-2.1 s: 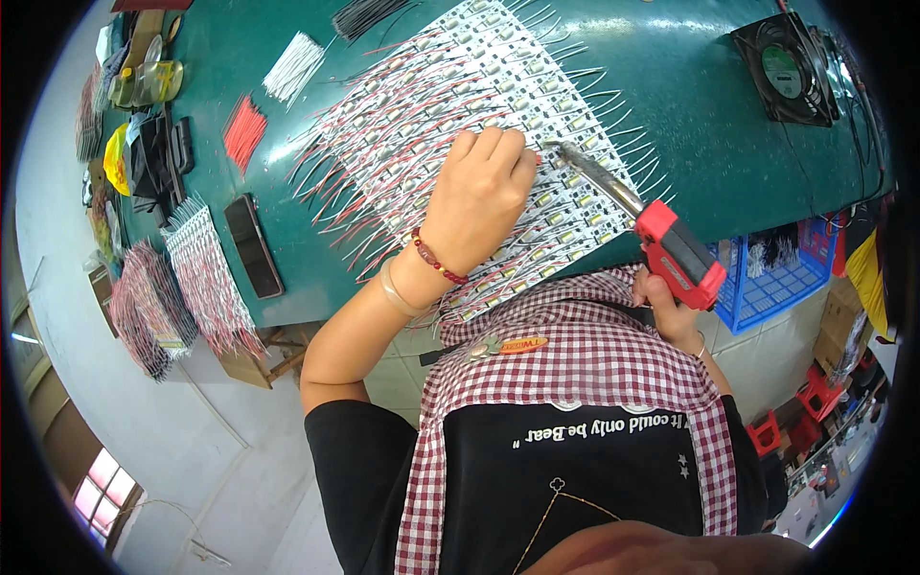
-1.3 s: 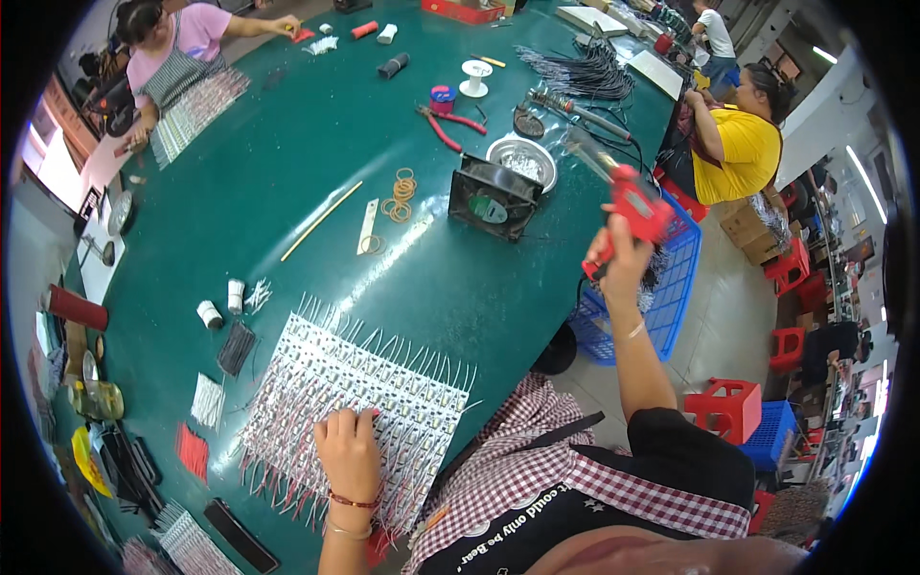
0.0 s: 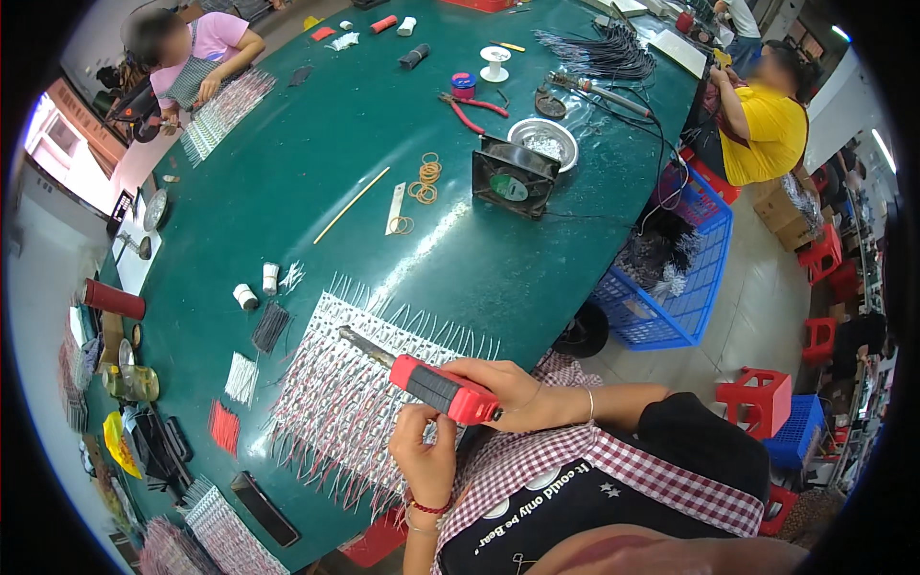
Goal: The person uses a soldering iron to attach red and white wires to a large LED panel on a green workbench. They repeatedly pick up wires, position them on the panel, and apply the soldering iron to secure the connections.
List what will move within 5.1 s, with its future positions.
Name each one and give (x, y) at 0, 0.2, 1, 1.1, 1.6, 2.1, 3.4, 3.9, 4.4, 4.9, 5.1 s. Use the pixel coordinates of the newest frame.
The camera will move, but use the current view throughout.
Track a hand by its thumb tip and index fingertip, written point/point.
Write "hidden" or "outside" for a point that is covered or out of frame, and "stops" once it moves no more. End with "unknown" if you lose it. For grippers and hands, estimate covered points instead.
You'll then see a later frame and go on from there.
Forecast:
red soldering gun: (428, 384) (426, 389) (448, 361) (450, 356) (445, 384) (445, 392) (456, 393) (489, 436) (523, 467) (565, 450) (543, 454)
small bunch of red wires: hidden hidden (451, 411) (454, 410) (457, 418) hidden (467, 452) (489, 486) (512, 517) (530, 520) (520, 512)
left hand: (444, 414)/(442, 413) (446, 413)/(440, 408) (447, 416)/(446, 414) (449, 416)/(448, 414) (451, 417)/(449, 416) (454, 422)/(450, 422) (456, 463)/(452, 465) (465, 498)/(466, 499) (490, 531)/(494, 528) (470, 550)/(472, 547) (511, 527)/(503, 516)
right hand: (461, 416)/(439, 371) (464, 413)/(437, 374) (463, 405)/(457, 385) (463, 405)/(461, 391) (468, 417)/(451, 378) (474, 419)/(453, 381) (476, 446)/(479, 439) (513, 481)/(511, 475) (538, 508)/(537, 501) (558, 500)/(545, 474) (541, 497)/(530, 475)

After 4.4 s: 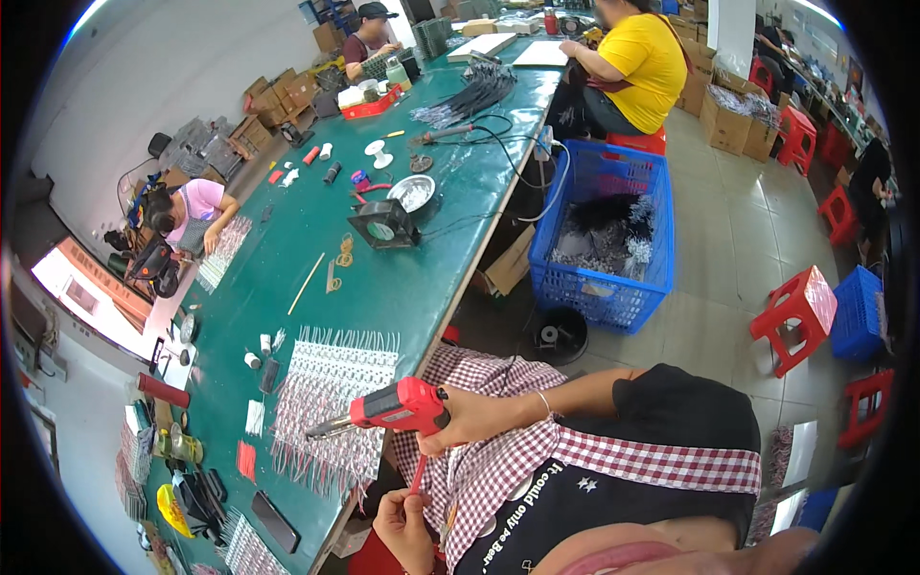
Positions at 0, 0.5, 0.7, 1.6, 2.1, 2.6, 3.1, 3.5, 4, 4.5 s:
red soldering gun: (391, 408) (420, 387) (410, 398) (367, 356) (354, 371) (374, 364) (417, 307) (429, 334) (447, 352) (457, 353)
small bunch of red wires: (418, 473) (431, 472) (421, 465) (381, 405) (371, 407) (379, 405) (350, 412) (351, 398) (358, 394) (357, 395)
left hand: (412, 494)/(421, 495) (405, 520)/(408, 517) (418, 482)/(407, 470) (381, 408)/(381, 408) (372, 411)/(371, 409) (379, 412)/(373, 410) (349, 421)/(347, 414) (344, 414)/(347, 397) (355, 407)/(356, 397) (356, 407)/(356, 398)
right hand: (424, 452)/(428, 449) (445, 446)/(422, 419) (430, 445)/(417, 425) (376, 393)/(382, 393) (371, 399)/(360, 372) (379, 400)/(382, 392) (421, 326)/(426, 327) (434, 360)/(431, 358) (454, 387)/(452, 383) (465, 392)/(461, 388)

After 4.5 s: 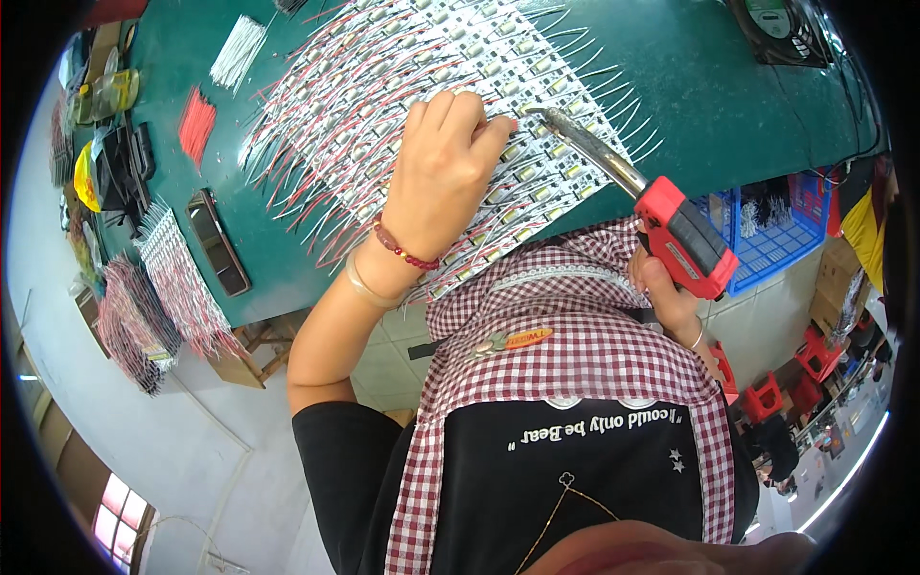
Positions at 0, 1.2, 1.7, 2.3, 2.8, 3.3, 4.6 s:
red soldering gun: (673, 223) (692, 188) (667, 183) (693, 159) (681, 166) (677, 190) (645, 225)
small bunch of red wires: (512, 126) (507, 134) (494, 133) (494, 139) (491, 136) (498, 134) (515, 130)
left hand: (493, 143)/(504, 129) (486, 146)/(505, 131) (469, 141)/(491, 134) (466, 145)/(486, 136) (462, 144)/(488, 133) (468, 141)/(490, 132) (486, 145)/(515, 130)
right hand: (636, 270)/(634, 252) (668, 222)/(656, 192) (649, 233)/(635, 232) (681, 208)/(650, 179) (663, 215)/(642, 208) (654, 235)/(641, 222) (618, 267)/(616, 245)

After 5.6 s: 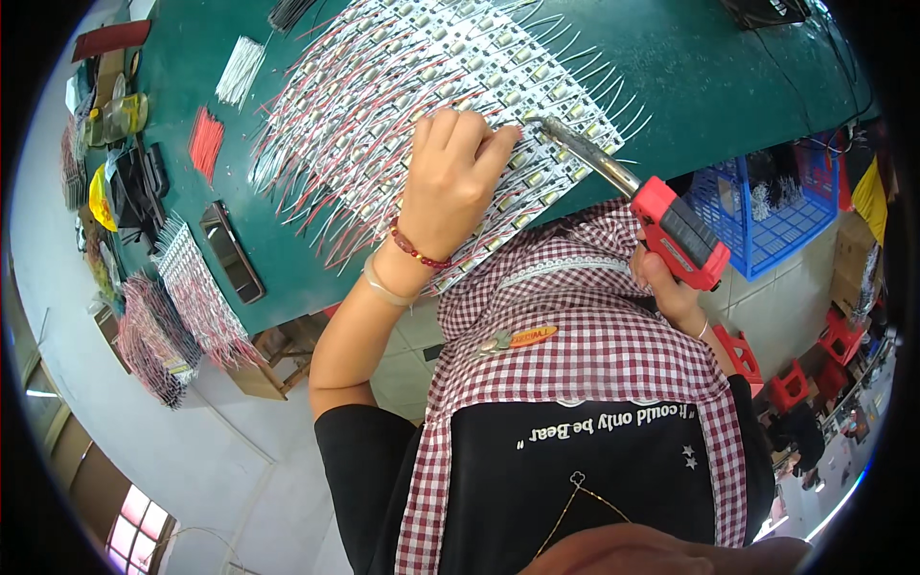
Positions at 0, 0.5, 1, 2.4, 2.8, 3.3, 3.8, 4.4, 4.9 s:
red soldering gun: (666, 218) (674, 223) (673, 222) (677, 236) (677, 241) (688, 249) (673, 261) (685, 264) (682, 275)
left hand: (490, 153)/(513, 132) (497, 152)/(511, 134) (492, 152)/(518, 130) (510, 173)/(524, 155) (514, 170)/(533, 152) (516, 186)/(545, 165) (526, 187)/(547, 167) (532, 194)/(552, 175) (538, 204)/(556, 185)
right hand: (636, 263)/(634, 255) (641, 268)/(636, 256) (640, 268)/(636, 256) (652, 276)/(646, 274) (644, 279)/(643, 270) (658, 288)/(651, 280) (643, 296)/(646, 286) (651, 297)/(653, 289) (650, 308)/(652, 300)

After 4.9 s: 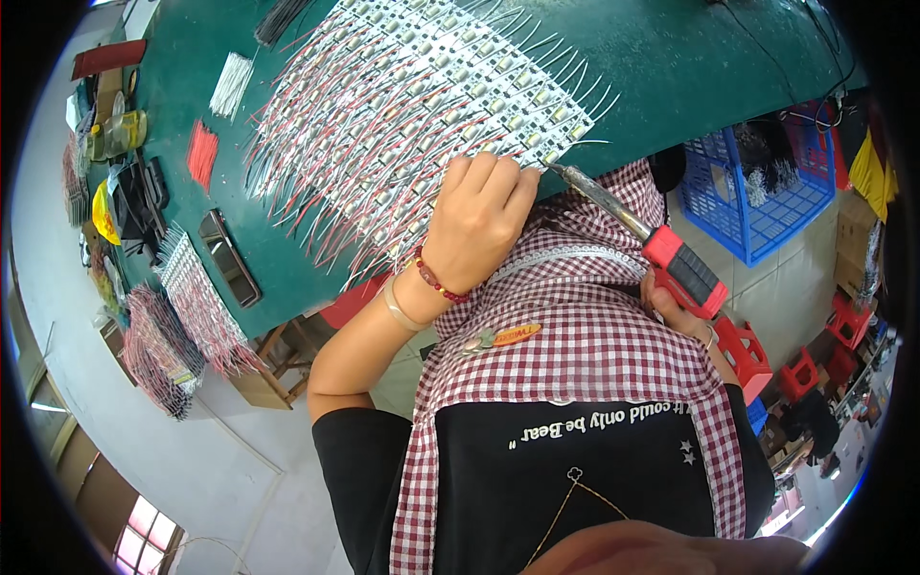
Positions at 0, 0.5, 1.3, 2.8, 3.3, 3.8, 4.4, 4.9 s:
red soldering gun: (674, 260) (671, 260) (656, 215) outside outside outside stops
left hand: (516, 194)/(533, 174) (524, 191)/(537, 174) (491, 189)/(508, 178) (227, 172)/(221, 178) (225, 181)/(219, 183) (224, 185)/(220, 186) (212, 186)/(212, 190) (203, 190)/(209, 192)
right hand: (644, 296)/(646, 288) (642, 296)/(645, 286) (637, 254)/(639, 236) outside (693, 4)/(646, 1) (707, 7)/(662, 1) (711, 15)/(669, 6) (708, 13)/outside

